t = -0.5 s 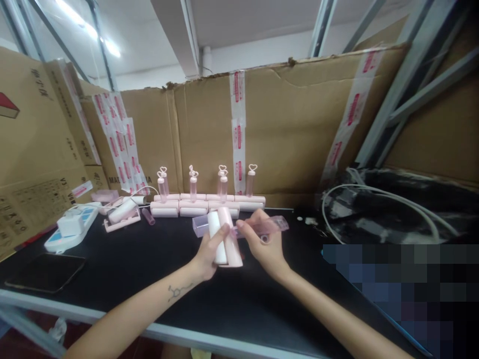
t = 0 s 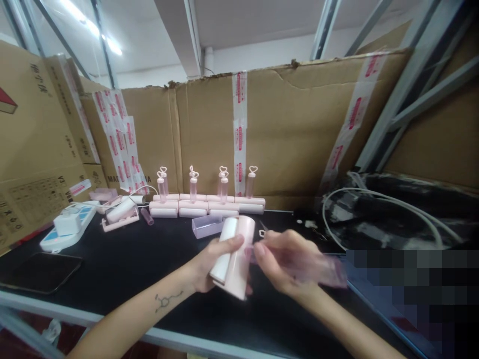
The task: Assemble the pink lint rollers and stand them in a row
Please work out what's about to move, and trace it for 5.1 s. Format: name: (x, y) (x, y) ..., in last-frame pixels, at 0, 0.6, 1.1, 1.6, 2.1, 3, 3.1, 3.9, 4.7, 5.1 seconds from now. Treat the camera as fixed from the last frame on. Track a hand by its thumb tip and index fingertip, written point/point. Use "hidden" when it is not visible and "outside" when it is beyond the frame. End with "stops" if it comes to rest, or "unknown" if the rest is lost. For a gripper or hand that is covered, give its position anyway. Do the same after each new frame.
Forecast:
pink lint roller frame: (240, 259) (216, 221) (218, 221) (228, 228) (231, 225) (231, 255) stops
white lint roll: (224, 249) (207, 221) (207, 222) (213, 222) (218, 226) (198, 213) (196, 211) (210, 197) (208, 220) (202, 222)
translucent pink roller handle: (303, 265) (239, 232) (229, 230) hidden hidden (227, 234) stops
thin screwdriver: hidden (296, 231) (248, 239) (247, 233) (263, 231) (217, 196) (211, 195) hidden hidden hidden
left hand: (243, 234)/(248, 255) (222, 225)/(210, 214) (223, 226)/(210, 217) (226, 227)/(214, 216) (231, 232)/(220, 217) (199, 219)/(198, 206) (199, 216)/(196, 204) (216, 205)/(209, 193) (209, 222)/(207, 214) (202, 223)/(201, 215)
right hand: (253, 240)/(268, 255) (314, 216)/(279, 221) (242, 238)/(232, 239) (231, 237)/(231, 243) (252, 221)/(249, 233) (210, 208)/(207, 197) (206, 208)/(202, 196) (224, 173)/(225, 182) (216, 233)/(222, 232) (216, 228)/(221, 226)

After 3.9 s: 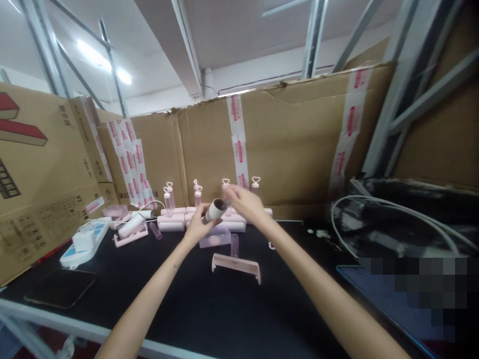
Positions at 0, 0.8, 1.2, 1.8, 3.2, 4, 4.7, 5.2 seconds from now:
pink lint roller frame: (236, 264) (236, 264) (236, 264) (236, 264) (236, 264) (236, 264) (249, 269) (248, 274)
white lint roll: (214, 211) (214, 234) (208, 236) (209, 240) (201, 230) (222, 249) (193, 244) (205, 276)
translucent pink roller handle: (235, 245) (235, 245) (235, 245) (235, 245) (235, 245) (247, 254) (248, 244) (246, 248)
translucent purple roller cover: (216, 238) (216, 238) (216, 238) (216, 238) (216, 238) (197, 249) (195, 233) (192, 252)
left hand: (220, 219)/(213, 208) (215, 236)/(213, 228) (208, 237)/(207, 229) (208, 241)/(208, 230) (208, 225)/(205, 217) (240, 264)/(234, 245) (199, 227)/(202, 228) (204, 230)/(203, 235)
right hand: (225, 188)/(227, 196) (222, 247)/(228, 246) (222, 242)/(227, 240) (224, 228)/(227, 235) (220, 221)/(224, 230) (237, 260)/(254, 272) (242, 244)/(253, 258) (239, 248)/(252, 264)

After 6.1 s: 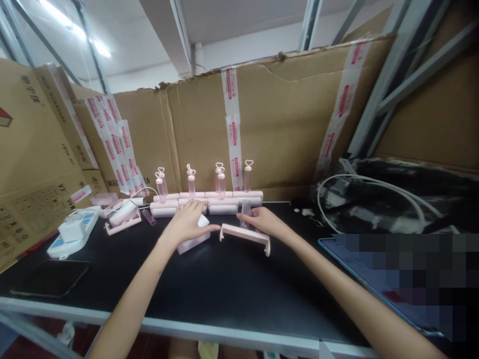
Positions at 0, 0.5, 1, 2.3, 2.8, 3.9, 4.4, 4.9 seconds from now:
pink lint roller frame: (245, 235) (269, 246) (277, 239) (212, 269) (140, 236) (111, 243) (110, 242) (130, 237)
white lint roll: (201, 222) (194, 231) (194, 231) (194, 231) (183, 237) (138, 236) (125, 222) (123, 221)
translucent pink roller handle: (245, 213) (260, 207) (262, 207) hidden (196, 230) (158, 223) (135, 232) hidden
translucent purple roller cover: (193, 241) (193, 241) (193, 241) (193, 241) (176, 251) (135, 248) (123, 232) (133, 226)
left hand: (220, 228)/(212, 206) (250, 241)/(241, 231) (257, 238)/(250, 230) (195, 261)/(196, 256) (160, 233)/(160, 234) (128, 249)/(121, 240) (105, 247)/(98, 238) (121, 239)/(116, 233)
right hand: (238, 216)/(250, 226) (246, 212)/(254, 217) (250, 209)/(257, 213) unknown

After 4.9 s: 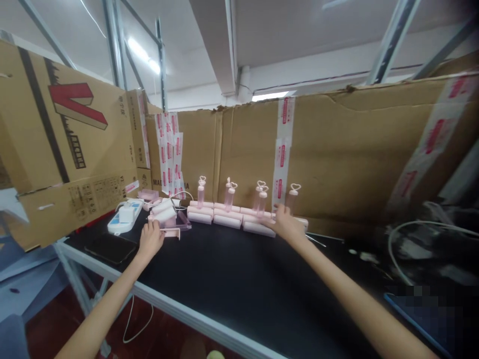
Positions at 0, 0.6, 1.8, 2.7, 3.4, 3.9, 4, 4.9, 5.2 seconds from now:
thin screwdriver: hidden hidden (331, 237) (285, 266) (301, 260) (277, 241) (273, 241) (275, 225) (268, 228)
pink lint roller frame: (259, 220) (267, 251) (254, 254) (255, 254) (289, 242) (297, 252) stops
white lint roll: (258, 227) (264, 260) (238, 253) (237, 255) (229, 231) (241, 242) (244, 244) (252, 229) (247, 233)
translucent pink roller handle: (261, 204) (269, 230) (287, 267) hidden (345, 262) (342, 259) stops
translucent purple roller cover: (258, 230) (266, 265) (278, 239) stops
left hand: (161, 232)/(158, 226) (263, 265)/(248, 230) (260, 252)/(248, 236) (253, 247)/(243, 237) (243, 220)/(236, 221) (245, 246)/(243, 233) (246, 249)/(246, 235) (255, 235)/(252, 222) (248, 238)/(247, 226)
right hand: (263, 218)/(273, 210) (271, 253)/(275, 240) (333, 220)/(313, 226) (273, 257)/(264, 256) (288, 244)/(284, 245) (267, 245)/(266, 232) (263, 249)/(261, 235) (266, 230)/(261, 219) (262, 234)/(258, 223)

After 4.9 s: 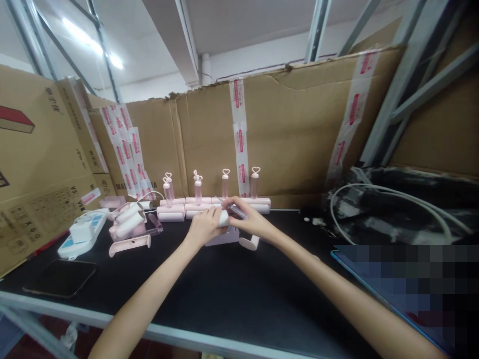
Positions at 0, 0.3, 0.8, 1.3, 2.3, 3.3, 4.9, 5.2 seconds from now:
thin screwdriver: (237, 211) (232, 215) (250, 202) (234, 215) hidden hidden (290, 244) (290, 244)
pink lint roller frame: (251, 241) (251, 241) (251, 241) (251, 241) (242, 232) (181, 225) hidden (188, 218)
white lint roll: (220, 218) (216, 223) (206, 210) (221, 220) (221, 228) (213, 232) stops
translucent pink roller handle: (283, 245) (283, 245) (283, 245) (283, 245) (271, 230) (212, 208) (259, 196) (247, 236)
left hand: (223, 224)/(219, 212) (217, 229)/(215, 217) (211, 215)/(203, 201) (229, 227)/(223, 212) (229, 228)/(222, 212) (191, 209)/(187, 212) unknown
right hand: (229, 219)/(224, 208) (227, 223)/(222, 212) (243, 193)/(249, 198) (230, 207)/(221, 200) (285, 235)/(290, 238) (235, 204)/(232, 205) (265, 202)/(263, 218) (245, 238)/(245, 237)

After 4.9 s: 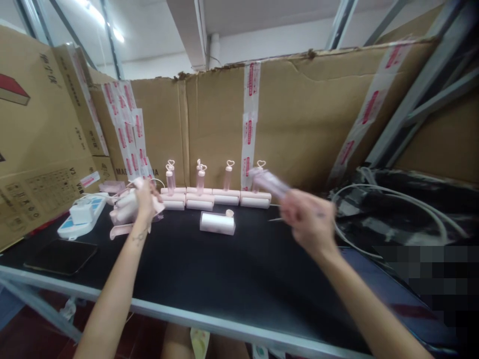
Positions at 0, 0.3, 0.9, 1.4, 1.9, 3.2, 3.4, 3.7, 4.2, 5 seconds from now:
thin screwdriver: (277, 219) (277, 219) (277, 219) (277, 219) hidden hidden hidden hidden hidden (286, 203)
pink lint roller frame: hidden (194, 206) (221, 236) hidden hidden (295, 229) stops
white lint roll: (217, 222) (217, 222) (222, 224) (243, 221) (295, 211) (291, 208) stops
translucent pink roller handle: (277, 187) (254, 227) (241, 238) hidden hidden hidden hidden hidden hidden hidden
translucent purple roller cover: (217, 229) (217, 229) (226, 230) (245, 231) (296, 218) stops
pink lint roller: (256, 197) (256, 197) (256, 197) (256, 197) (261, 198) (227, 206) (203, 226) (190, 216) (189, 217) (199, 217)
pink heart-shaped cap: (261, 165) (261, 165) (261, 165) (261, 165) (264, 166) (301, 186) (271, 206) (246, 212) (241, 211) (234, 229)
right hand: (276, 195)/(271, 211) (249, 229)/(249, 228) (232, 256)/(230, 213) (247, 243)/(242, 223) (270, 174)/(275, 182) (265, 196)/(264, 191) (239, 217)/(238, 204) (248, 201)/(244, 206) (242, 205)/(245, 220) (311, 186)/(277, 180)

